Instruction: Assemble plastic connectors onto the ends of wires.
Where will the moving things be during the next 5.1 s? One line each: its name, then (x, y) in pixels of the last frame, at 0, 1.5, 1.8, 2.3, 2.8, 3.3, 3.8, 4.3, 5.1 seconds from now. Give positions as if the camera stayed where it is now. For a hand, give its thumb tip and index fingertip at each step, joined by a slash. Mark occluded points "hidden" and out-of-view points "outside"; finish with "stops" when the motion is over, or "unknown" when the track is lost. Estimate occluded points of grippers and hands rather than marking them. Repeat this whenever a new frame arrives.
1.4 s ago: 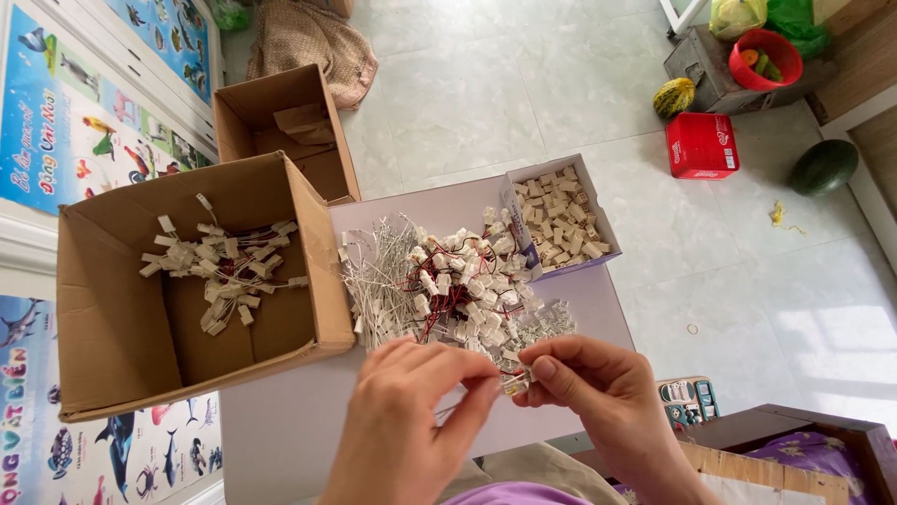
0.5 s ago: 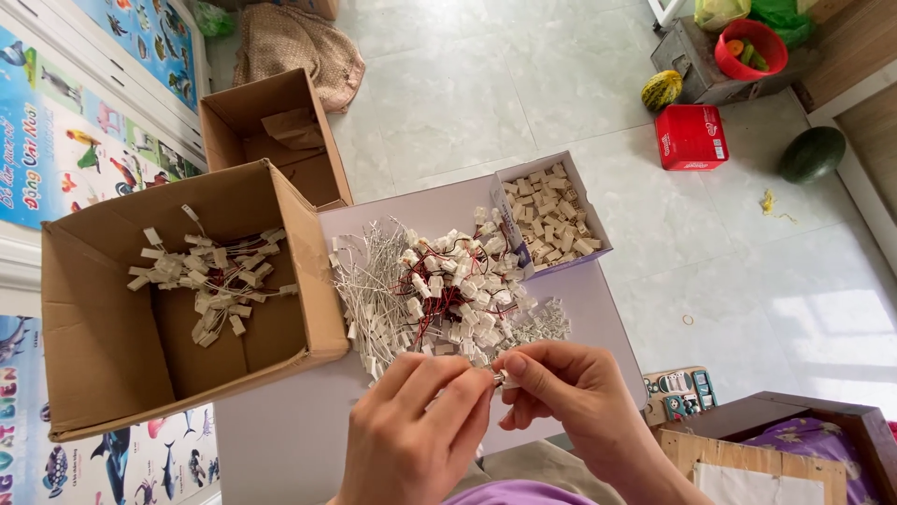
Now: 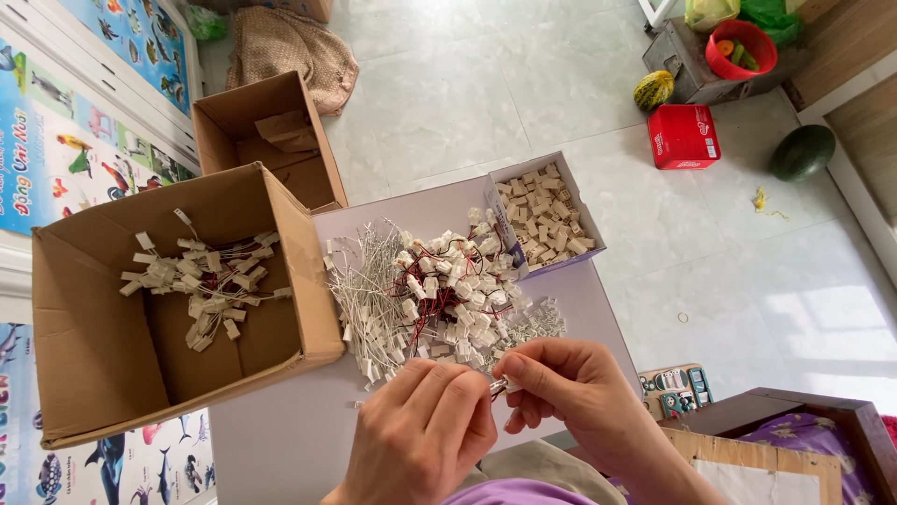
wire harness with white connectors: (496, 387) (487, 397) (481, 397) (546, 388) (522, 402) (536, 405) (515, 401) (509, 391) (499, 379)
left hand: (480, 388)/(473, 387) (486, 393)/(487, 393) (491, 390)/(487, 381) (465, 395)/(458, 390) (471, 372)/(463, 374) (486, 383)/(485, 380) (510, 387)/(511, 373) (510, 381)/(506, 360) (499, 390)/(497, 371)
right hand: (519, 361)/(501, 375) (504, 382)/(486, 374) (507, 375)/(489, 368) (580, 353)/(570, 360) (543, 365)/(531, 377) (545, 367)/(532, 379) (528, 369)/(520, 388) (523, 361)/(507, 370) (512, 365)/(508, 375)

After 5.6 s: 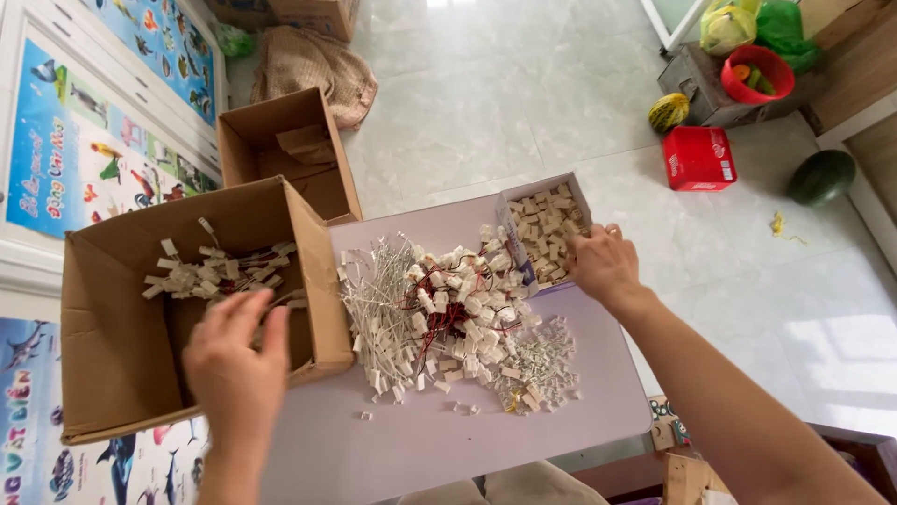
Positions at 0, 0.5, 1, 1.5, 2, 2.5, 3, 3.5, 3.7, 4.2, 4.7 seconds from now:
wire harness with white connectors: (381, 353) (271, 318) stops
red and black wire with white plug: hidden hidden (506, 310) (508, 342) (525, 389) (517, 385) (499, 391) (526, 419) (527, 424) (496, 424) (516, 436)
beige plastic connector housing: hidden hidden (534, 316) (571, 341) (565, 368) (559, 401) (550, 442) (590, 387) (590, 387) (544, 379) (555, 421)
left hand: (293, 317)/(278, 303) (492, 348)/(479, 332) (511, 330)/(513, 325) (519, 355)/(517, 356) (537, 418)/(516, 416) (514, 388)/(522, 384) (502, 363)/(525, 359) (535, 416)/(549, 434) (534, 424)/(549, 445) (504, 411)/(509, 428) (515, 444)/(509, 462)
right hand: (570, 262)/(573, 249) (565, 257)/(573, 252) (536, 329)/(532, 315) (547, 345)/(557, 343) (543, 414)/(542, 411) (524, 415)/(525, 429) (511, 431)/(511, 442) (542, 379)/(527, 385) (542, 382)/(527, 393) (565, 364)/(524, 355) (565, 392)/(539, 391)

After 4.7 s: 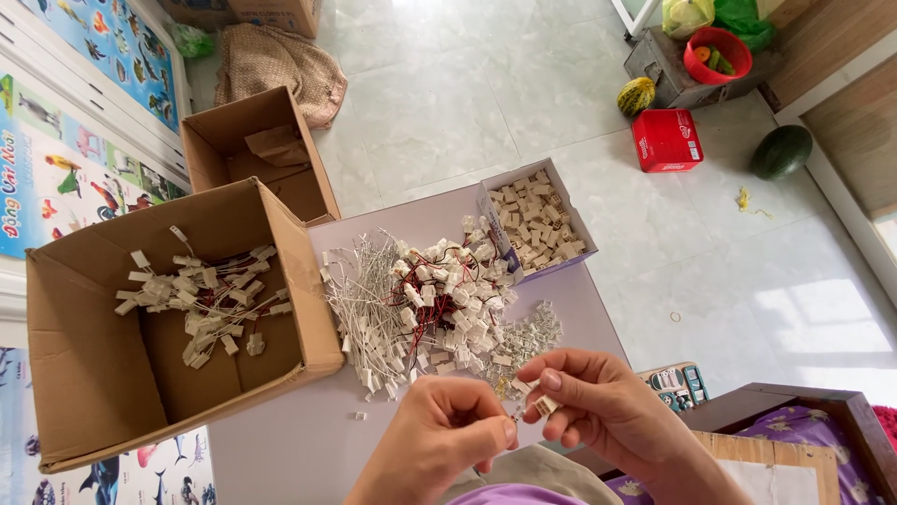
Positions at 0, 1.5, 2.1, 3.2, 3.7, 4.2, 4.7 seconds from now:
red and black wire with white plug: (509, 422) (525, 431) (520, 422) (516, 413) stops
beige plastic connector housing: (545, 405) (527, 410) (535, 405) (528, 403) (520, 409) (534, 402) (529, 404)
left hand: (508, 430)/(503, 448) (520, 437)/(519, 449) (515, 434)/(506, 454) (511, 423)/(513, 441) (506, 415)/(503, 437) (475, 388)/(475, 389) (474, 388)/(463, 391)
right hand: (553, 376)/(528, 378) (545, 408)/(521, 403) (555, 379)/(532, 392) (541, 391)/(520, 398) (531, 396)/(512, 397) (540, 384)/(527, 393) (528, 388)/(520, 401)

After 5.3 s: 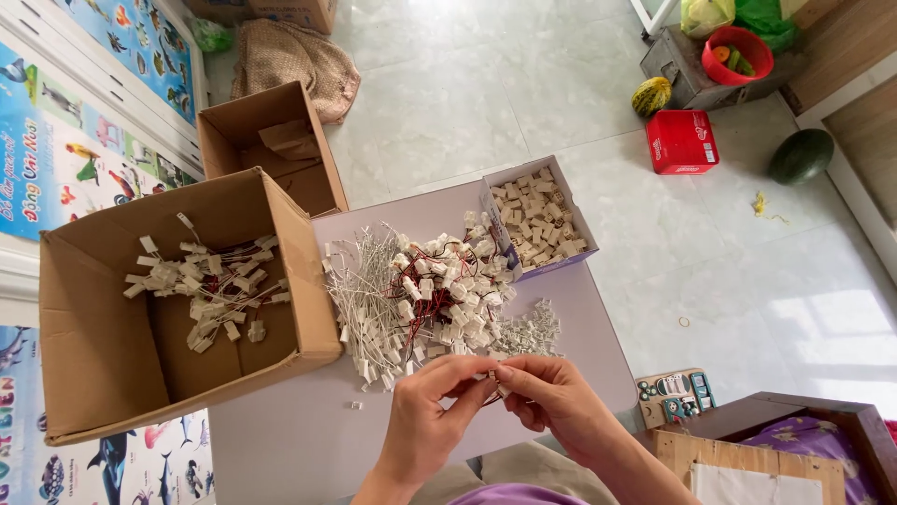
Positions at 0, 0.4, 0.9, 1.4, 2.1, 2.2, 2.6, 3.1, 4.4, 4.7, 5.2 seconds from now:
red and black wire with white plug: (493, 393) (488, 389) (493, 389) (491, 412) (435, 419) (433, 417) (512, 441) (512, 453) (525, 400) (508, 414) (501, 387)
beige plastic connector housing: (495, 376) (507, 378) (508, 380) (498, 408) (487, 402) (486, 401) (480, 397) (491, 413) (522, 376) (512, 385) (516, 376)
white wire with white plug: hidden hidden hidden hidden (411, 362) (410, 368) (411, 361) (414, 382) (466, 399) (465, 384) (477, 405)
left hand: (490, 386)/(493, 368) (499, 393)/(497, 373) (502, 392)/(501, 373) (483, 410)/(485, 386) (404, 372)/(403, 366) (397, 367)/(398, 360) (379, 359)/(378, 355) (373, 353)/(402, 354) (474, 387)/(495, 397) (468, 378)/(488, 395) (484, 401)/(495, 433)
right hand: (508, 368)/(496, 381) (524, 364)/(518, 370) (526, 364)/(523, 373) (508, 386)/(505, 396) (415, 386)/(414, 374) (414, 380)/(417, 381) (463, 368)/(437, 393) (462, 391)/(441, 415) (494, 345)/(480, 354) (490, 350)/(476, 362) (516, 336)/(509, 370)

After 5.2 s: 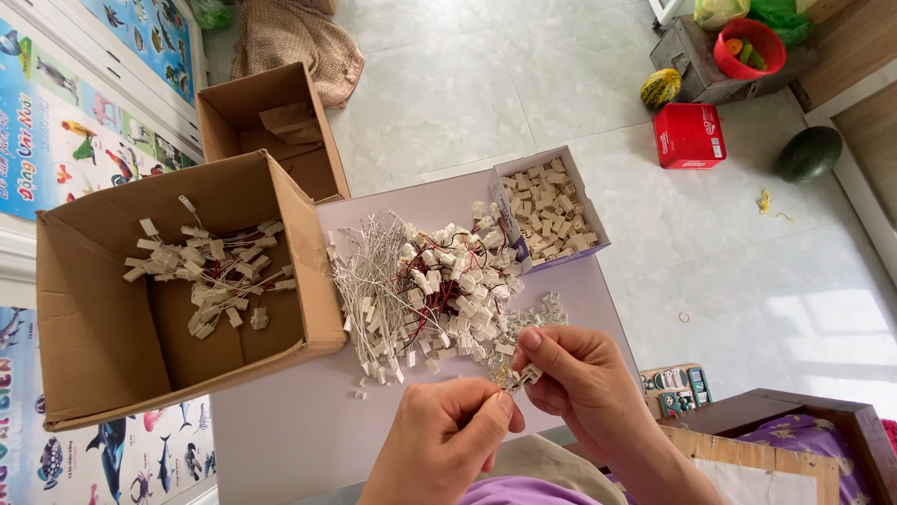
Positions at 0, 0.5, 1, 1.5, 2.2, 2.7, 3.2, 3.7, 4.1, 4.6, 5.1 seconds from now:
red and black wire with white plug: (516, 384) (516, 390) (503, 384) (504, 395) (478, 391) (504, 384) (517, 407) (511, 406) (502, 401) (508, 395) (500, 397)
beige plastic connector housing: (531, 373) (530, 379) (508, 373) (505, 386) (504, 373) (535, 376) (525, 400) (518, 396) (512, 388) (526, 381) (514, 384)
white wire with white plug: (493, 403) (492, 401) (491, 397) (482, 402) (468, 398) (479, 400) (491, 432) (482, 436) (476, 426) (480, 418) (471, 417)
left hand: (501, 399)/(510, 431) (502, 399)/(507, 439) (509, 391)/(515, 432) (489, 389)/(503, 418) (496, 382)/(495, 395) (455, 370)/(455, 370) (447, 381)/(443, 381) (446, 376)/(437, 366) (446, 369)/(437, 365) (431, 383)/(429, 375) (457, 365)/(452, 360)
right hand: (533, 333)/(524, 368) (532, 339)/(521, 366) (508, 362)/(497, 366) (506, 361)/(493, 368) (511, 351)/(497, 363) (538, 350)/(521, 375) (516, 378)/(510, 394) (506, 373)/(504, 386) (497, 367)/(496, 383) (514, 359)/(503, 370) (502, 360)/(498, 372)

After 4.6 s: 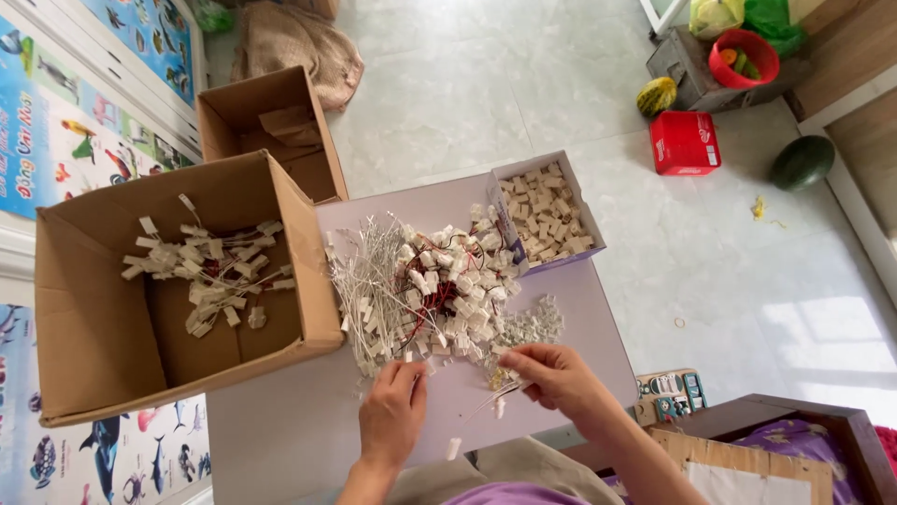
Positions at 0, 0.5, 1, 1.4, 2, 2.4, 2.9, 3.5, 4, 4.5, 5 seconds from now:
red and black wire with white plug: (505, 394) (496, 396) (489, 393) (483, 380) (471, 374) (463, 383) (462, 400) (463, 406) (194, 297) stops
beige plastic connector housing: (523, 380) (510, 383) (500, 381) (493, 374) (485, 365) (491, 368) (479, 388) (469, 402) hidden hidden hidden
white wire with white plug: (476, 417) (468, 415) (461, 414) (468, 396) (458, 379) (454, 393) (453, 409) (311, 361) (190, 320) stops
beige plastic connector housing: hidden hidden hidden hidden hidden hidden hidden hidden hidden (559, 229) (538, 284)
left hand: (428, 382)/(427, 375) (454, 365)/(449, 360) (460, 360)/(459, 354) (468, 357)/(469, 349) (477, 373)/(478, 359) (488, 381)/(485, 362) (479, 400)/(478, 373) (451, 405)/(449, 386) (324, 304)/(312, 290) (442, 339)/(444, 327) (440, 304)/(419, 310)
right hand: (511, 359)/(500, 369) (499, 360)/(495, 372) (491, 358)/(481, 364) (487, 358)/(478, 360) (489, 357)/(485, 371) (508, 350)/(499, 359) (493, 371)/(488, 381) (482, 382)/(479, 388) (561, 233)/(552, 222) (562, 234)/(566, 223) (544, 283)/(531, 277)

